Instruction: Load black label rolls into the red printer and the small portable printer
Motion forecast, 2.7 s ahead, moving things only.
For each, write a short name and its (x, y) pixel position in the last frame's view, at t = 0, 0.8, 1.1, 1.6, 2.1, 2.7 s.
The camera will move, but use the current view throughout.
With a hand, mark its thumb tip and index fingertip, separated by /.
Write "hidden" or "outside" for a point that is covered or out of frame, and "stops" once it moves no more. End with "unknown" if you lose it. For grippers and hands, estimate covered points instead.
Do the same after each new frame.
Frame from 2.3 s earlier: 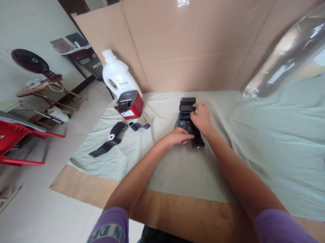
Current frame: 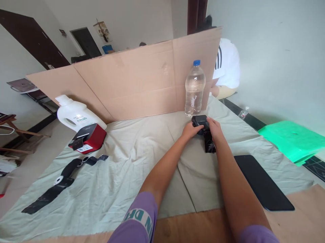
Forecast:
red label printer with black lid: (89, 138) (89, 138) (88, 137) (113, 127) (139, 145) (139, 146)
black label roll: (77, 143) (77, 143) (82, 141) (106, 135) (132, 153) (130, 155)
left hand: (203, 126)/(198, 123) (73, 135)/(73, 134) (74, 140)/(80, 140) (97, 132)/(101, 127) (120, 152)/(123, 141) (120, 154)/(123, 143)
right hand: (206, 118)/(204, 117) (117, 136)/(120, 126) unknown

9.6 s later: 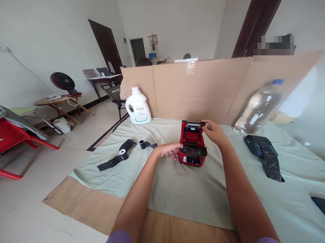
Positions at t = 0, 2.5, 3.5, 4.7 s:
black label roll: (192, 151) (133, 134) (140, 131) (140, 131)
black label roll: (130, 143) (130, 143) (147, 118) (180, 132)
left hand: (184, 146)/(177, 153) (145, 131)/(150, 128) unknown
right hand: (203, 128)/(200, 123) (129, 133)/(128, 129) (139, 127)/(138, 118) (194, 127)/(188, 112)

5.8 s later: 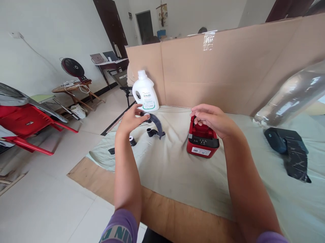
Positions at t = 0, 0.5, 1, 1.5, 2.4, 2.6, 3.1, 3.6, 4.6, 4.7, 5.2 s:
nearly empty black label roll: (150, 132) (150, 132) (150, 132) (150, 132) (150, 132) (150, 132) (150, 132) (156, 130) (210, 134) stops
black label roll: (144, 116) (137, 128) (138, 129) (137, 130) (118, 137) (119, 136) (116, 137) stops
left hand: (149, 115)/(144, 106) (137, 124)/(135, 126) (135, 121)/(134, 120) (136, 130)/(133, 126) (133, 140)/(132, 138) (125, 139)/(124, 137) (125, 141)/(121, 133) (158, 130)/(156, 124) (204, 145)/(208, 140) (204, 143)/(209, 140) (202, 135)/(204, 139)
right hand: (194, 115)/(192, 113) (188, 118)/(185, 116) (186, 119)/(184, 117) (190, 117)/(188, 115) (192, 117)/(190, 114) (195, 117)/(192, 114) (197, 114)/(194, 112) (204, 118)/(200, 114) (205, 133)/(201, 131) (205, 132)/(202, 130) (209, 126)/(208, 129)

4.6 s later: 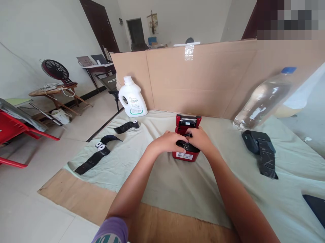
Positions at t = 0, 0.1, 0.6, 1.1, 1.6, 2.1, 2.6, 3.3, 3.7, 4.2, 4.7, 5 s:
black label roll: (136, 124) (136, 124) (136, 124) (136, 124) (136, 124) (136, 124) (136, 124) (136, 124) (135, 126) (133, 148) stops
left hand: (185, 150)/(189, 145) (185, 147)/(190, 144) (184, 139)/(186, 143) (188, 139)/(187, 144) (176, 137)/(178, 123) (177, 137)/(178, 124) (177, 139)/(179, 125) (149, 125)/(146, 119) (135, 127)/(139, 123) (132, 149)/(137, 145) (137, 152)/(138, 137) (174, 140)/(177, 137)
right hand: (188, 137)/(185, 135) (188, 137)/(186, 135) (191, 131)/(191, 133) (199, 131)/(198, 126) (198, 138)/(197, 129) (199, 138)/(197, 130) (197, 140)/(197, 129) (198, 139)/(197, 130) (197, 139)/(197, 130) (198, 139)/(197, 130) (199, 148)/(198, 140) (187, 155)/(193, 142)

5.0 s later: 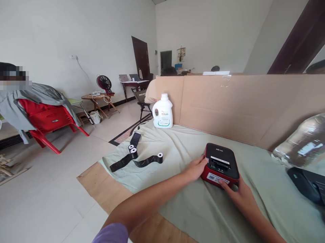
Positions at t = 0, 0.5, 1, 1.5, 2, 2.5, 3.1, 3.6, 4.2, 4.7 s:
small black portable printer: (308, 184) (310, 185) (311, 186) (313, 187) (277, 175) (219, 166) (220, 172) stops
red label printer with black lid: (220, 167) (167, 129) (163, 130) stops
left hand: (207, 159)/(207, 157) (161, 125)/(163, 128) (157, 124)/(157, 123) (215, 209)/(220, 194) (215, 212)/(218, 195) (214, 212)/(218, 195) (214, 212)/(214, 199) (214, 217)/(215, 201) (215, 240)/(226, 229) outside/(214, 241)

